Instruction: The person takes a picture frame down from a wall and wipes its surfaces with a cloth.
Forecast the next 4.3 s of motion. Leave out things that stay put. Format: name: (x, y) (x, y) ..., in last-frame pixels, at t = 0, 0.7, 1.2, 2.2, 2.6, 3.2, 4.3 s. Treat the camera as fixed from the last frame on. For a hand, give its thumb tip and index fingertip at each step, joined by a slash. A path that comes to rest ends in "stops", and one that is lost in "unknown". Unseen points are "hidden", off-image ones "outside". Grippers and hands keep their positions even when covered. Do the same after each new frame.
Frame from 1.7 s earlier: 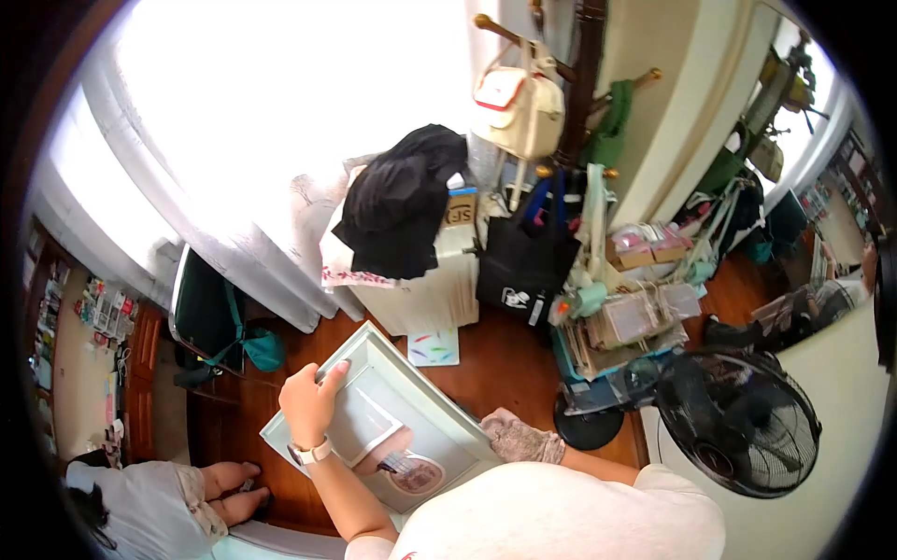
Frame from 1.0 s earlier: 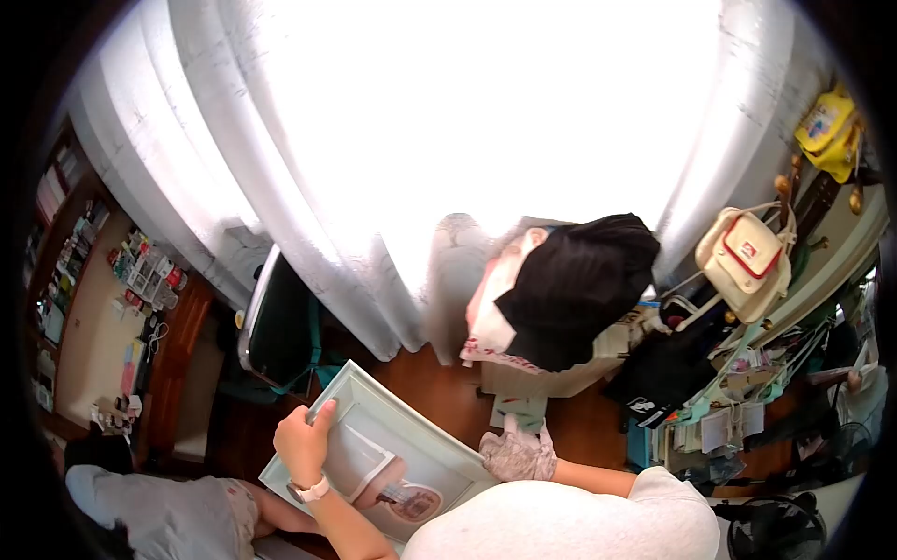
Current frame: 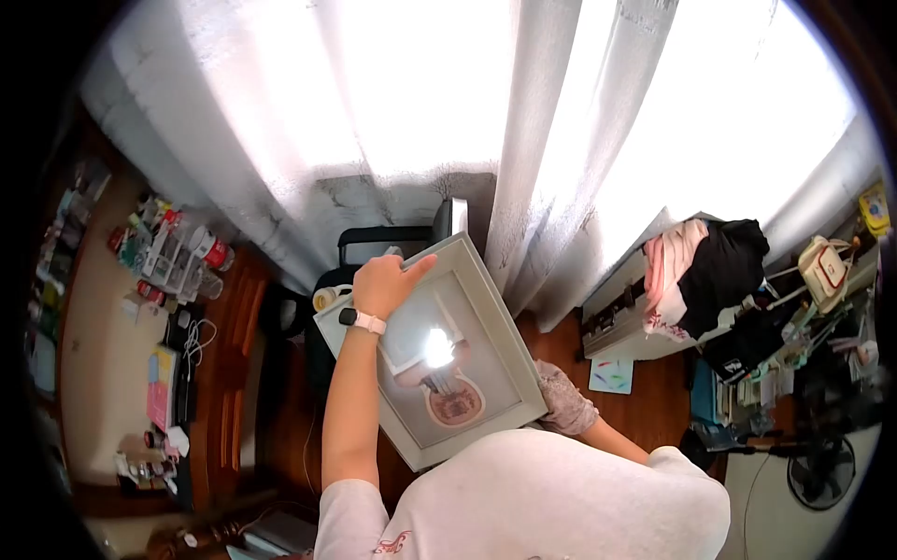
gray-green framed chair picture: (435, 353) (424, 338) (455, 341) (461, 337) (461, 340) (460, 342) (454, 321)
pinkish-gray wiping cloth: (563, 400) (515, 442) (559, 412) (554, 333) (569, 366) (532, 274) (573, 312)
left hand: (434, 262)/(397, 284) (458, 253)/(427, 263) (488, 250)/(445, 263) (483, 253)/(446, 266) (479, 254)/(443, 264) (480, 257)/(447, 268) (406, 237)/(378, 266)
right hand: (528, 396)/(522, 381) (492, 421)/(490, 405) (534, 394)/(532, 377) (526, 322)/(523, 310) (544, 358)/(541, 352) (511, 275)/(508, 273) (550, 319)/(550, 293)

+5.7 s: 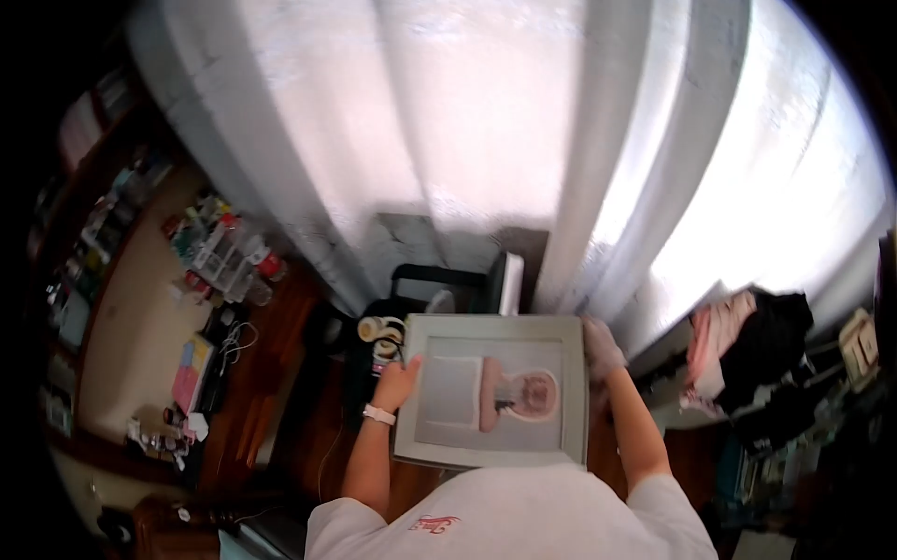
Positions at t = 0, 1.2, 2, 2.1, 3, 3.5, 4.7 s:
gray-green framed chair picture: (492, 392) (489, 401) (501, 393) (502, 394) (501, 375) (499, 367) (482, 375)
pinkish-gray wiping cloth: (601, 351) (586, 345) (607, 404) (604, 377) (609, 407) (600, 378) (592, 349)
left hand: (418, 357)/(410, 372) (408, 368)/(404, 392) (423, 359)/(422, 371) (424, 358)/(424, 370) (409, 376)/(422, 376) (417, 394)/(426, 386) (421, 362)/(424, 371)
right hand: (574, 333)/(569, 321) (561, 337)/(555, 322) (587, 406)/(583, 373) (581, 369)/(578, 344) (590, 373)/(603, 367) (605, 339)/(599, 343) (577, 325)/(576, 316)

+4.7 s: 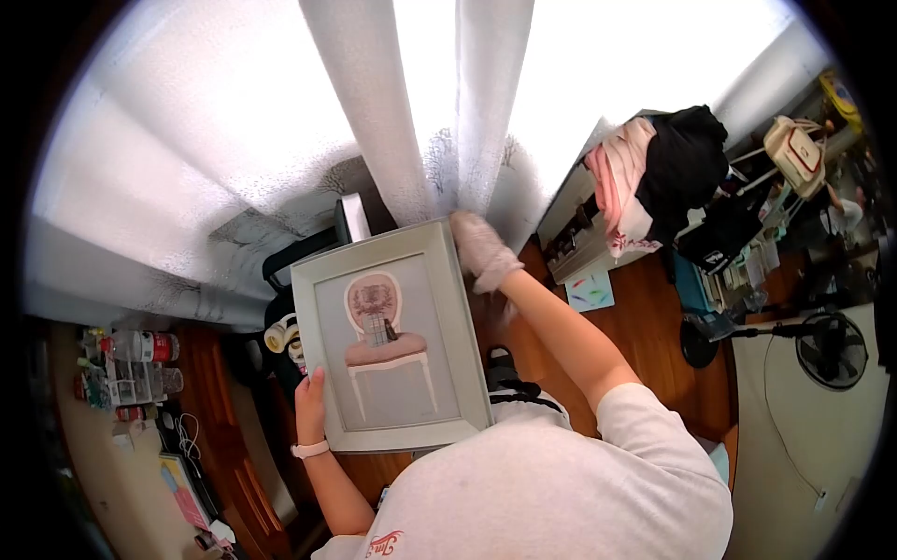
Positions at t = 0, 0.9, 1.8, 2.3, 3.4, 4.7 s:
gray-green framed chair picture: (384, 340) (388, 346) (407, 337) (410, 341) (416, 337) (394, 326)
pinkish-gray wiping cloth: (484, 253) (476, 276) (491, 261) (517, 337) (530, 354) (554, 360)
left hand: (317, 368)/(329, 371) (320, 377)/(333, 377) (346, 375)/(349, 380) (356, 381)/(356, 376) (376, 408)/(378, 381) (390, 404)/(389, 379)
right hand: (454, 235)/(448, 226) (440, 265)/(436, 247) (462, 252)/(456, 241) (494, 316)/(495, 311) (509, 341)/(507, 332) (541, 364)/(548, 365)

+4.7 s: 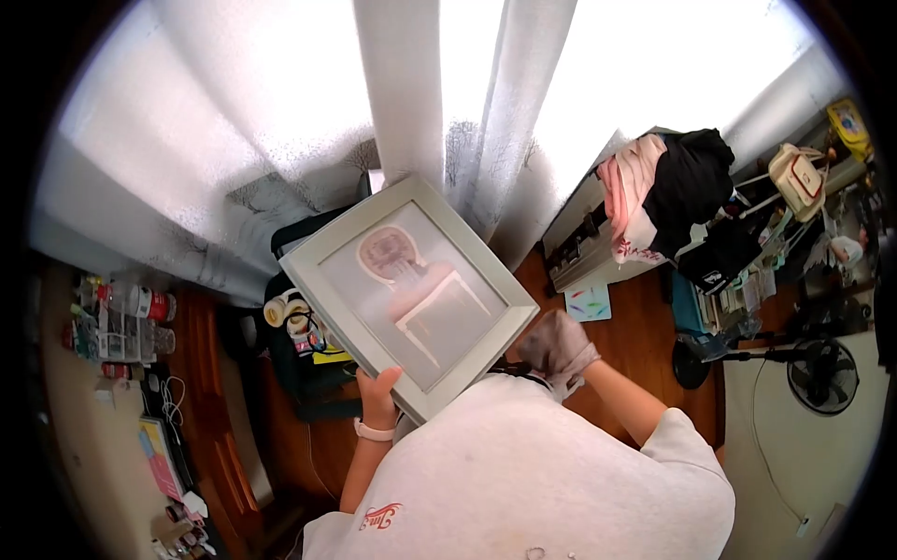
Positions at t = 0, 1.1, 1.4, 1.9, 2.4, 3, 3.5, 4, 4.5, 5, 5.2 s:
gray-green framed chair picture: (409, 293) (397, 289) (401, 287) (407, 287) (418, 297) (420, 325) (419, 316) (409, 306) (420, 311) (422, 314) (415, 319)
pinkish-gray wiping cloth: (558, 349) (527, 287) (523, 266) (521, 272) (546, 267) (511, 260) (537, 309) (526, 271) (578, 330) (502, 229) (502, 255)
left hand: (396, 370)/(397, 346) (428, 372)/(421, 354) (454, 365)/(457, 356) (294, 361)/(302, 333) (337, 337)/(332, 304) (356, 386)/(341, 345) (359, 385)/(341, 340) (365, 392)/(342, 356) (364, 388)/(345, 347) (365, 389)/(350, 349) (369, 394)/(348, 351)
right hand: (544, 351)/(551, 353) (487, 278)/(485, 258) (492, 242)/(491, 238) (497, 255)/(497, 245) (519, 247)/(516, 238) (490, 235)/(494, 232) (516, 292)/(513, 281) (498, 254)/(488, 232) (550, 309)/(550, 295) (491, 232)/(490, 228) (489, 250)/(489, 245)

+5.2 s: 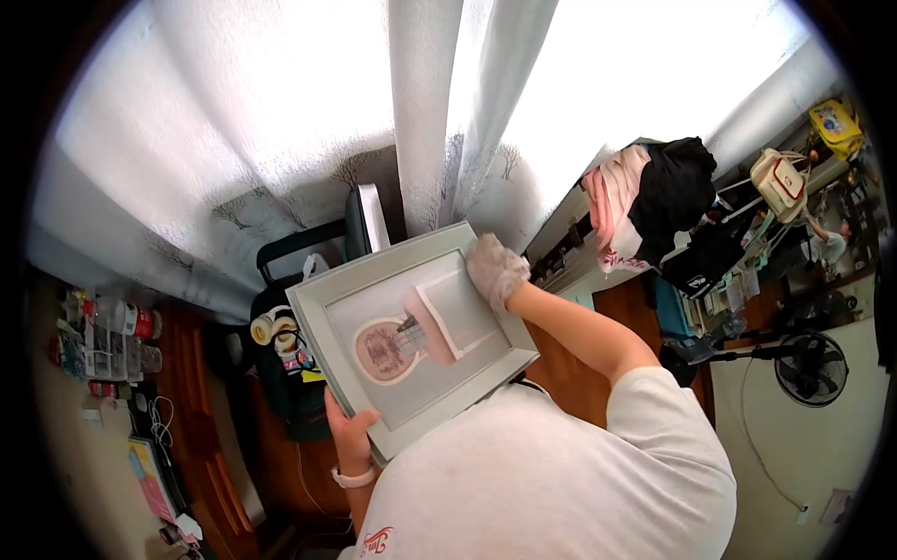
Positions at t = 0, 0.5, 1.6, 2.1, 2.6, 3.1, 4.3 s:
gray-green framed chair picture: (415, 337) (418, 333) (388, 290) (427, 307) (405, 324) (406, 326) (402, 332)
pinkish-gray wiping cloth: (496, 270) (548, 358) (507, 241) (517, 243) (506, 217) (462, 238) (492, 297)
left hand: (372, 414)/(347, 372) (376, 409)/(352, 367) (284, 343)/(282, 336) (357, 392)/(351, 390) (349, 355)/(337, 338) (348, 357)/(338, 336) (347, 379)/(336, 359)
right hand: (483, 265)/(483, 261) (534, 356)/(531, 347) (478, 239)/(469, 227) (492, 231)/(486, 233) (490, 204)/(491, 204) (461, 258)/(459, 250) (482, 298)/(474, 287)

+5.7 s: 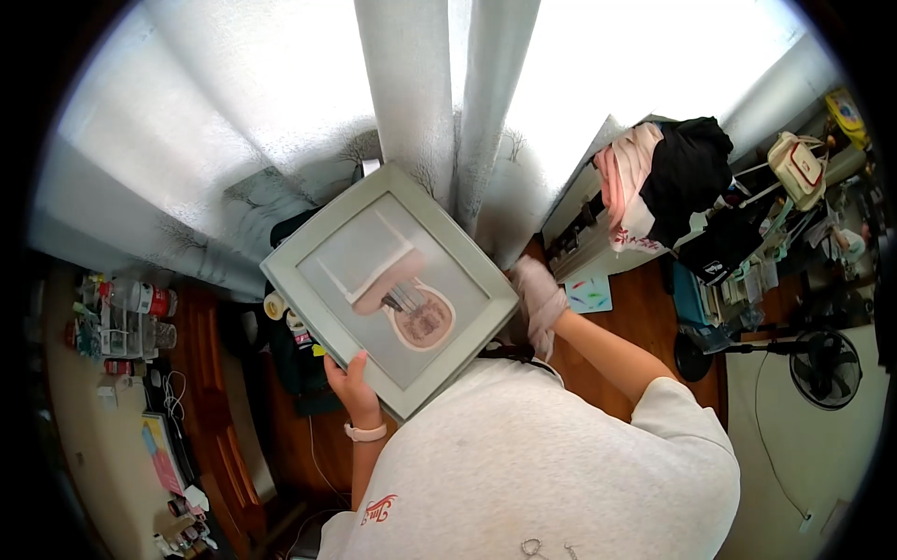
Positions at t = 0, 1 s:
pinkish-gray wiping cloth: (540, 298) (498, 243)
left hand: (360, 352)/(345, 333) (335, 373)/(368, 346)
right hand: (512, 287)/(509, 285) (477, 232)/(475, 227)

